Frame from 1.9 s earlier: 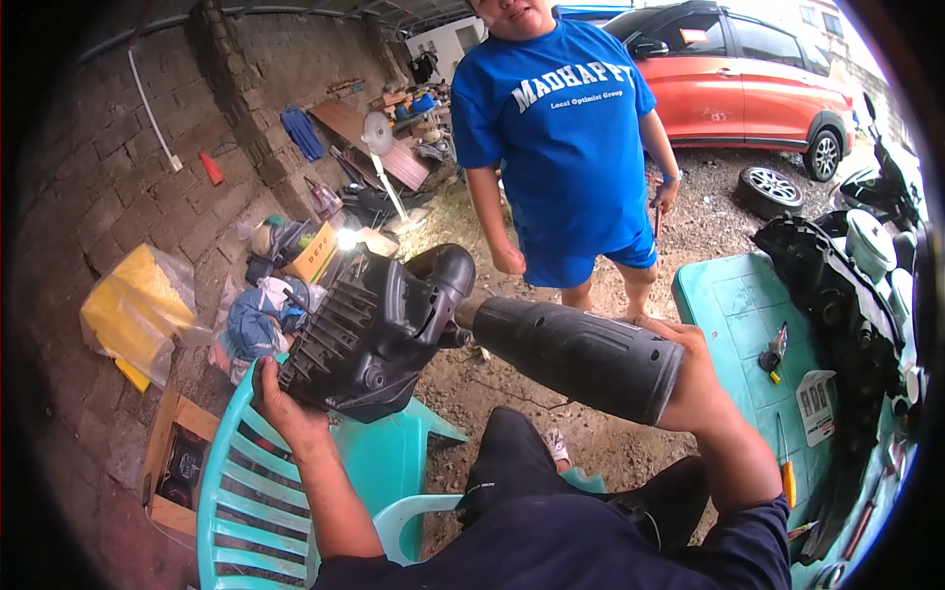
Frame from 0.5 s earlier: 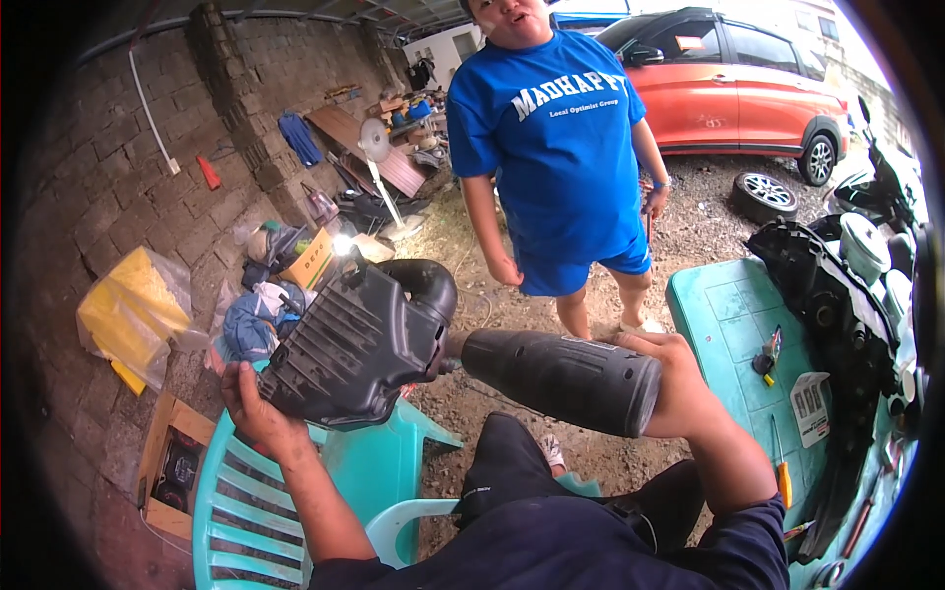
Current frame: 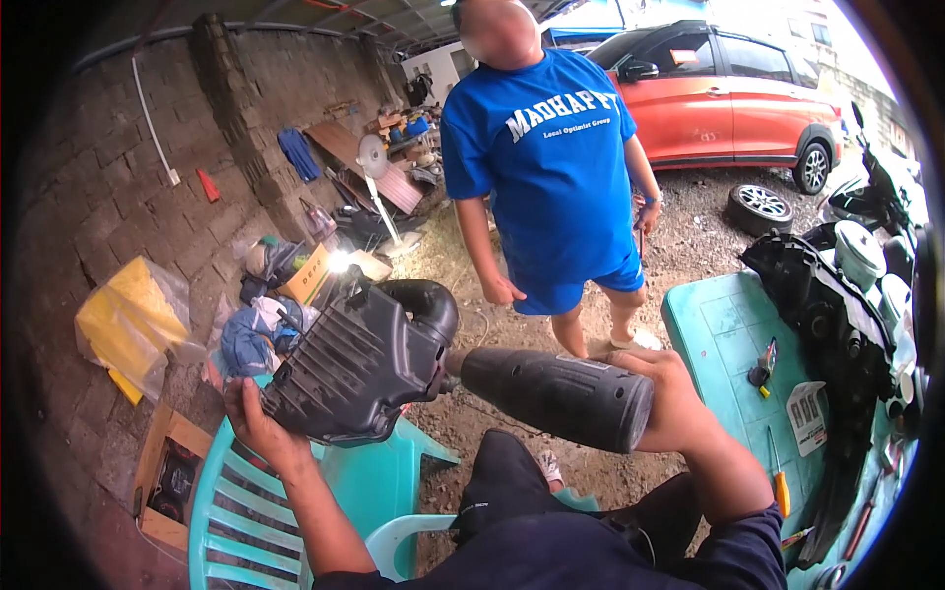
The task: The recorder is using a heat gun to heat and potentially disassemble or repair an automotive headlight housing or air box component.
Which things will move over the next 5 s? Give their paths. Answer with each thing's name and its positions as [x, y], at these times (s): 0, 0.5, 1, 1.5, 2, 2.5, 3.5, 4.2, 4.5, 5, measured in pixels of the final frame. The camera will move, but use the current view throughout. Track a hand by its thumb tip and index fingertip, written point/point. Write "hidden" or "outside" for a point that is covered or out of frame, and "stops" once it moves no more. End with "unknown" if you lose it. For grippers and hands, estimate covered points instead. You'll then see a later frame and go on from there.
black plastic air box: [362, 360] [359, 361] [357, 363] [357, 373] [360, 375] [376, 362] [428, 437] [451, 417] [457, 416] [459, 413]
black heat gun: [554, 395] [541, 412] [542, 421] [531, 416] [509, 432] [514, 430] [553, 424] [554, 407] [561, 398] [565, 404]
left hand: [244, 379]/[241, 372] [242, 382]/[239, 371] [241, 381]/[241, 375] [246, 379]/[245, 375] [255, 374]/[253, 371] [281, 378]/[291, 369] [366, 373]/[366, 383] [409, 341]/[393, 333] [422, 340]/[404, 332] [419, 339]/[402, 331]
right hand: [599, 424]/[589, 369] [591, 440]/[579, 381] [590, 445]/[576, 390] [576, 445]/[566, 390] [556, 458]/[541, 403] [560, 455]/[545, 397] [597, 437]/[580, 392] [594, 417]/[575, 380] [598, 409]/[581, 373] [605, 412]/[584, 382]

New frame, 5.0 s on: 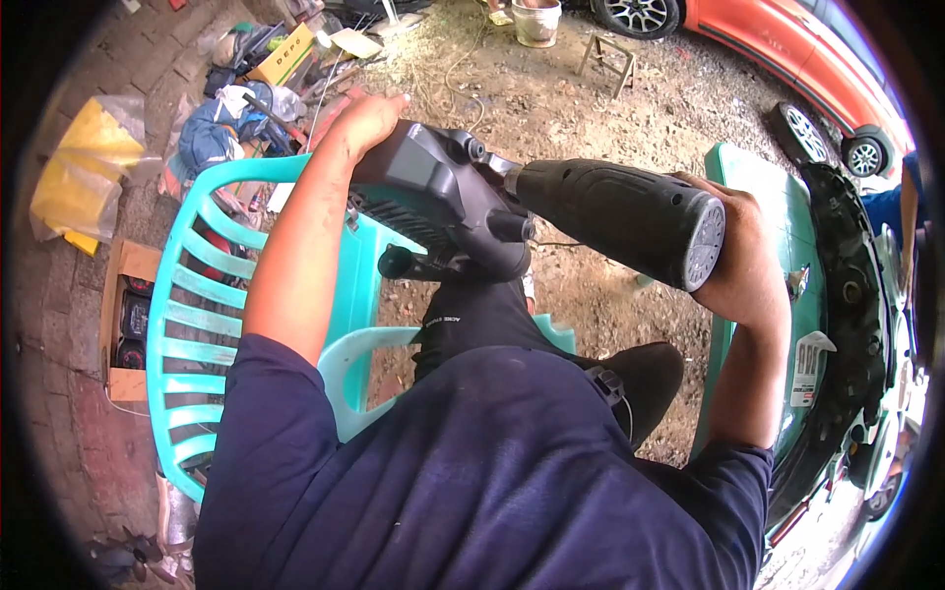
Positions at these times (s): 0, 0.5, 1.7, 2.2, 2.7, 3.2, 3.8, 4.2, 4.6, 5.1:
black plastic air box: [439, 199] [437, 199] [418, 219] [406, 241] [377, 233] [427, 220] hidden hidden hidden hidden
black heat gun: [620, 218] [616, 222] [634, 217] [637, 231] [598, 225] [591, 214] [591, 203] [577, 207] [581, 208] [580, 197]
left hand: [403, 101]/[381, 92] [402, 99]/[382, 96] [391, 109]/[371, 97] [372, 123]/[376, 139] [320, 142]/[326, 137] [392, 125]/[401, 108] [414, 116]/[422, 102] [409, 122]/[415, 107] [405, 125]/[410, 111] [422, 120]/[421, 113]
right hand: [673, 251]/[657, 197] [671, 258]/[654, 199] [695, 252]/[702, 198] [664, 269]/[677, 220] [625, 268]/[625, 227] [625, 262]/[626, 221] [622, 258]/[623, 215] [606, 264]/[607, 217] [610, 265]/[613, 219] [619, 252]/[627, 211]

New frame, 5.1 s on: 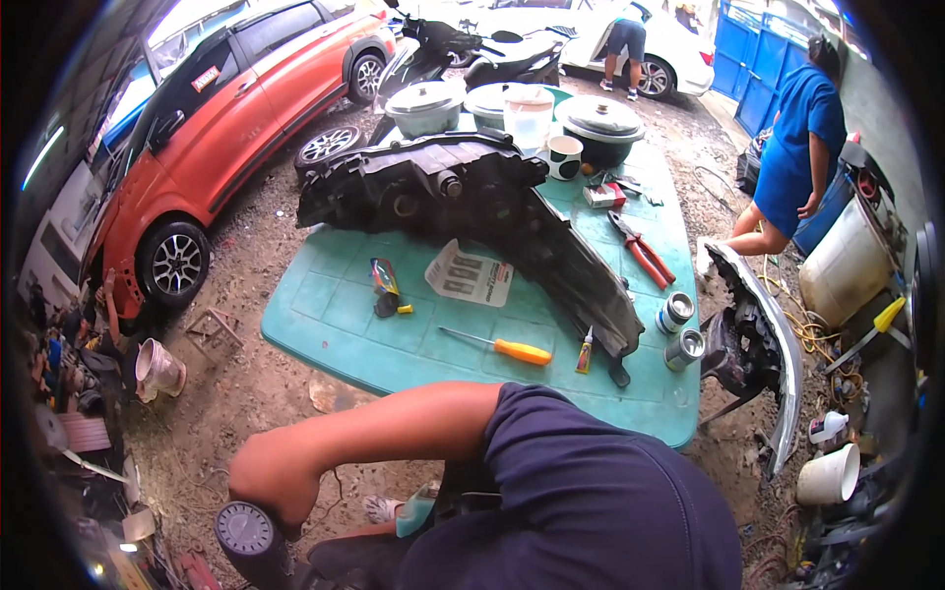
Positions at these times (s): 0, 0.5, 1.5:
black heat gun: [253, 547] [250, 556] [248, 251]
left hand: [207, 585]/[203, 576] outside/[196, 578] outside
right hand: [299, 526]/[270, 505] [291, 533]/[265, 518] [269, 297]/[255, 267]

